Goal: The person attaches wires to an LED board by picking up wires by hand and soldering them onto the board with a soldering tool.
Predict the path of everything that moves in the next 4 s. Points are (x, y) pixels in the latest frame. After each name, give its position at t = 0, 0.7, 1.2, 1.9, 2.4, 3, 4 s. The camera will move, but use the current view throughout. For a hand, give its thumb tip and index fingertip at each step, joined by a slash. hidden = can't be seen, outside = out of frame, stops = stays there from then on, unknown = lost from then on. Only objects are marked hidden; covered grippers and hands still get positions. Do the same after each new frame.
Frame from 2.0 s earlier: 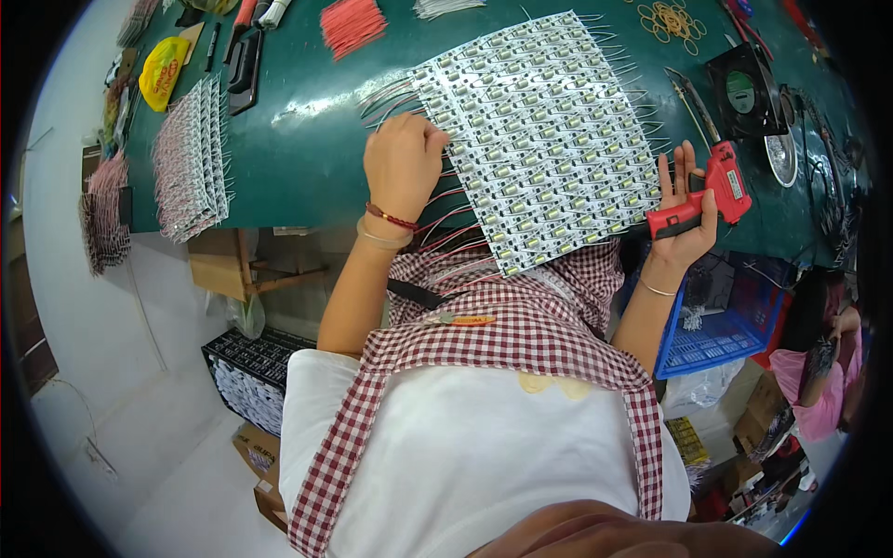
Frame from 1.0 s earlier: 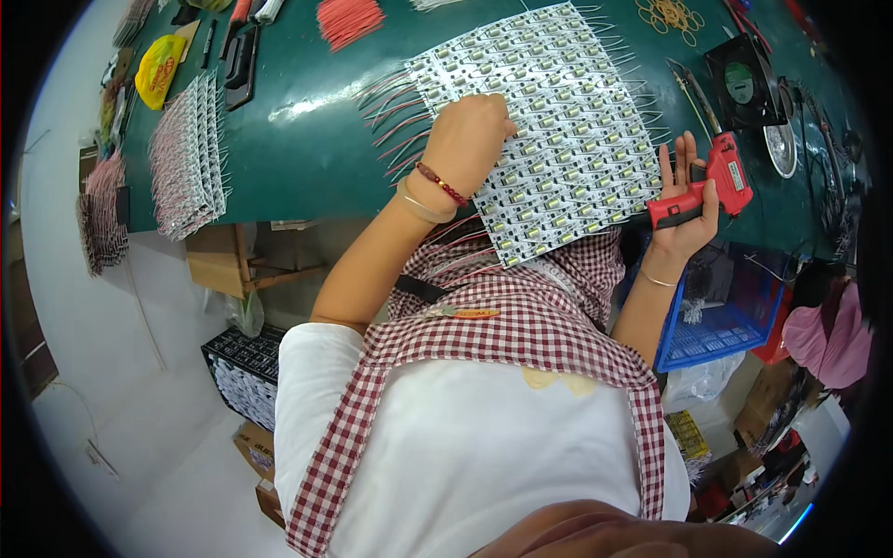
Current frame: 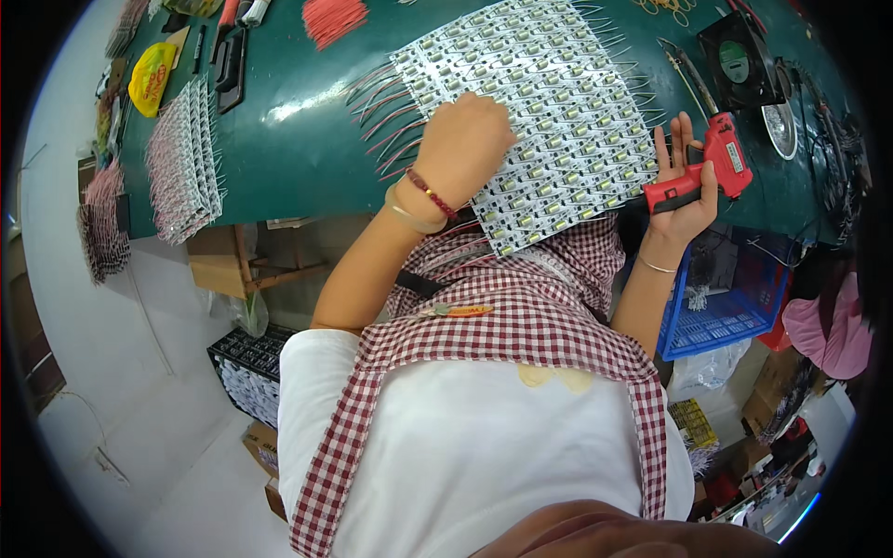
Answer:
left hand: (507, 136)/(496, 130) (519, 154)/(508, 149) (444, 163)/(434, 163) (453, 172)/(447, 177) (447, 202)/(439, 207) (532, 202)/(521, 202) (547, 222)/(542, 217)

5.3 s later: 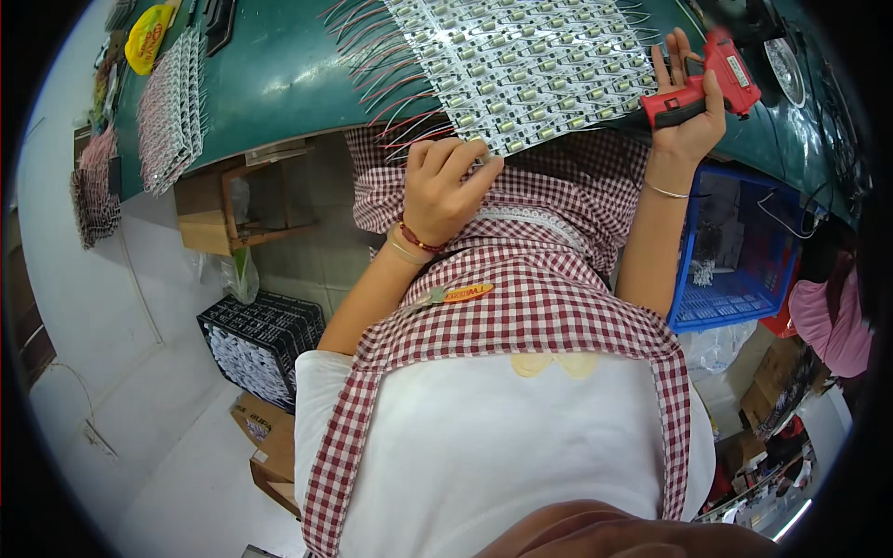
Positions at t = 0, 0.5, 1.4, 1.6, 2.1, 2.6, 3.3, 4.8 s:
red soldering gun: (727, 74) (722, 101) (713, 111) (715, 104) (716, 104) (710, 100) (714, 101) (710, 88)
left hand: (487, 170)/(498, 160) (449, 153)/(462, 149) outside outside outside outside outside outside
right hand: (710, 73)/(692, 52) (702, 101)/(690, 78) (696, 111)/(694, 85) (697, 103)/(697, 78) (697, 103)/(698, 79) (690, 100)/(685, 80) (692, 100)/(682, 84) (689, 84)/(681, 61)

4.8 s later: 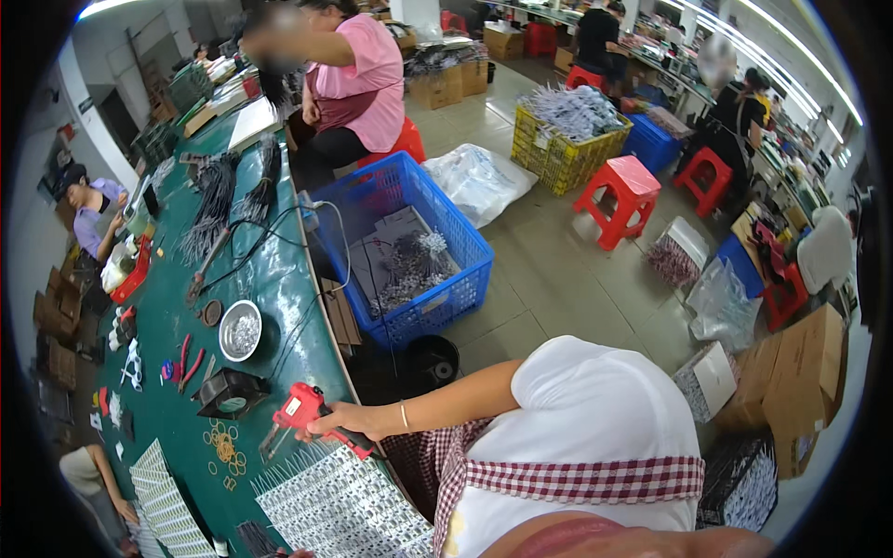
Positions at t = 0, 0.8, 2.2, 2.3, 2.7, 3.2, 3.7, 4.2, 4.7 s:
red soldering gun: (300, 409) (342, 535) (342, 530) (347, 534) (356, 533) (352, 516) (345, 514) (335, 504) (286, 457)
small bunch of black wires: hidden outside (385, 547) (384, 548) (382, 544) (385, 538) (382, 536) (383, 534) outside
left hand: outside/(292, 555) (394, 547)/(398, 541) (388, 545)/(392, 541) (387, 545)/(392, 543) (388, 540)/(389, 542) (388, 537)/(385, 538) (388, 537)/(383, 534) (386, 537)/(383, 533) outside
right hand: (311, 431)/(299, 431) (385, 555)/(382, 545) (378, 554)/(371, 541) (379, 555)/(365, 541) (379, 543)/(346, 533) (388, 532)/(370, 526) (382, 531)/(361, 524) (374, 528)/(353, 518) (304, 477)/(300, 463)

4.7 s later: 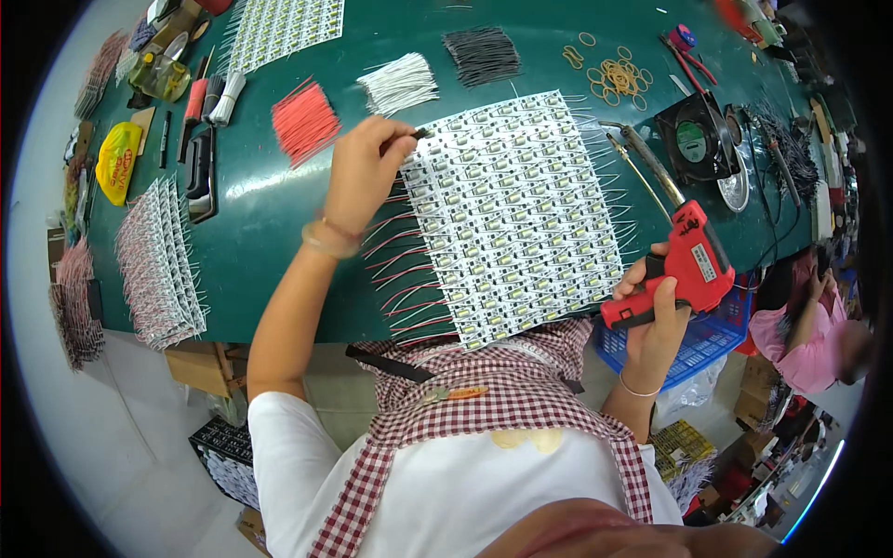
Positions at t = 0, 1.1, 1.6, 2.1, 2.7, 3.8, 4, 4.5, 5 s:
red soldering gun: (694, 259) hidden hidden hidden (788, 325) (772, 298) (771, 293) (768, 281) (678, 172)
small bunch of black wires: (414, 135) (423, 150) (426, 154) hidden hidden hidden hidden (517, 55) (585, 191)
left hand: (407, 142)/(408, 134) (421, 159)/(425, 153) (417, 156)/(421, 150) (431, 105)/(433, 101) (498, 68)/(491, 65) (497, 71)/(491, 67) (494, 71)/(491, 66) (526, 64)/(525, 74) (588, 195)/(592, 208)

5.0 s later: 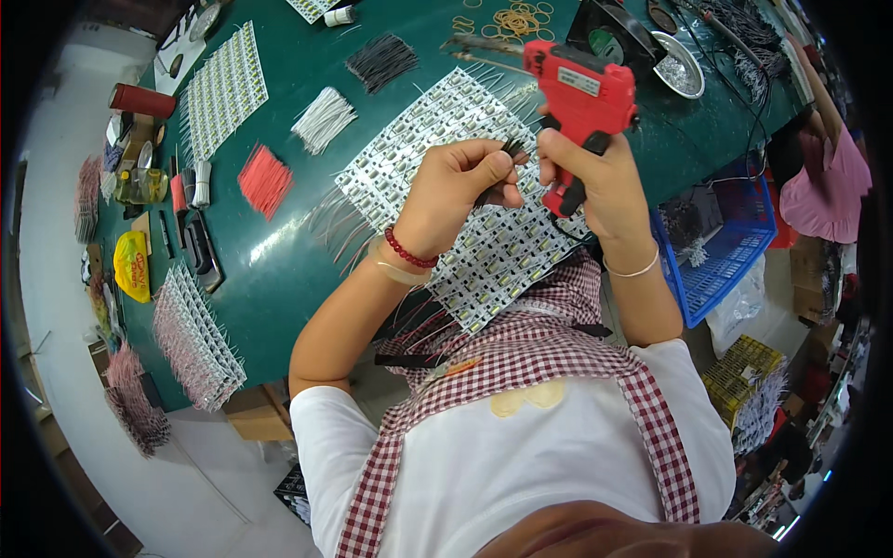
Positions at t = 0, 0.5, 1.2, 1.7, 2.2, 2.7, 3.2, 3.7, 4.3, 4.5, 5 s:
red soldering gun: (580, 95) (637, 101) (656, 108) (575, 111) (551, 129) (554, 151) (535, 150) (482, 127) (449, 151) stops
white LED board panel with wires: (467, 195) (467, 195) (467, 195) (467, 195) (467, 195) (467, 195) (467, 195) (471, 198) (451, 194) (444, 196) (444, 196)
small bunch of black wires: (505, 151) (400, 73) (408, 58) (511, 154) (492, 192) (495, 200) (477, 215) (353, 170) stops
left hand: (506, 154)/(521, 163) (400, 78)/(400, 72) (405, 60)/(401, 59) (506, 157)/(513, 155) (491, 196)/(498, 188) (495, 207)/(493, 198) (472, 221)/(474, 212) (345, 177)/(351, 165) stops
right hand: (547, 133)/(546, 117) (594, 135)/(595, 115) (617, 137)/(617, 117) (541, 148)/(543, 128) (517, 172)/(517, 146) (510, 205)/(521, 184) (497, 199)/(503, 165) (473, 165)/(481, 174) (434, 192)/(448, 197) (432, 197)/(447, 202) (432, 201)/(448, 197)

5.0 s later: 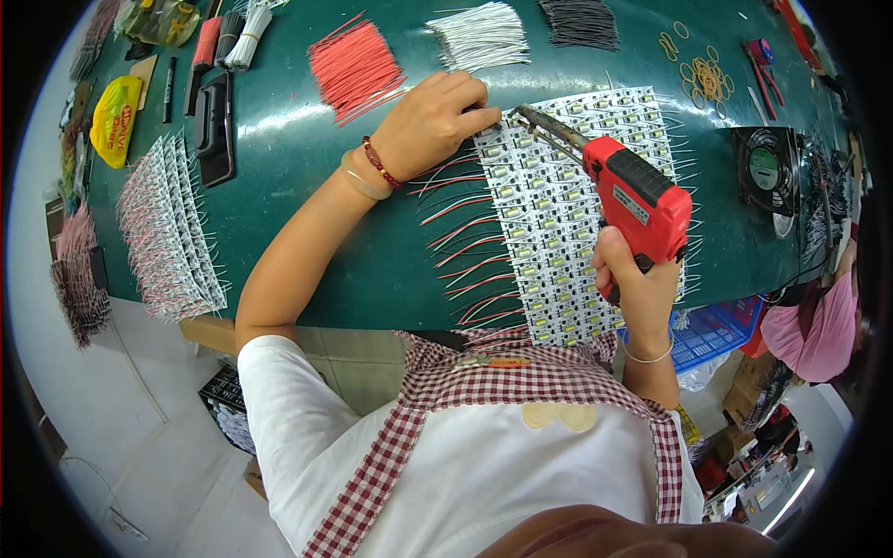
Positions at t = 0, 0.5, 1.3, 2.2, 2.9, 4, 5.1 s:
red soldering gun: (635, 197) (642, 195) (631, 197) (641, 227) (644, 231) (641, 234) (629, 260)
small bunch of black wires: (491, 119) (492, 119) (494, 121) (504, 143) (502, 143) (502, 143) (509, 163)
left hand: (465, 121)/(492, 115) (472, 121)/(494, 115) (475, 124)/(495, 115) (479, 147)/(505, 138) (478, 148)/(504, 139) (481, 148)/(505, 140) (489, 168)/(511, 158)
right hand: (597, 231)/(603, 229) (601, 231)/(608, 229) (594, 233)/(602, 231) (607, 260)/(610, 257) (603, 264)/(608, 265) (596, 268)/(608, 262) (584, 293)/(597, 286)

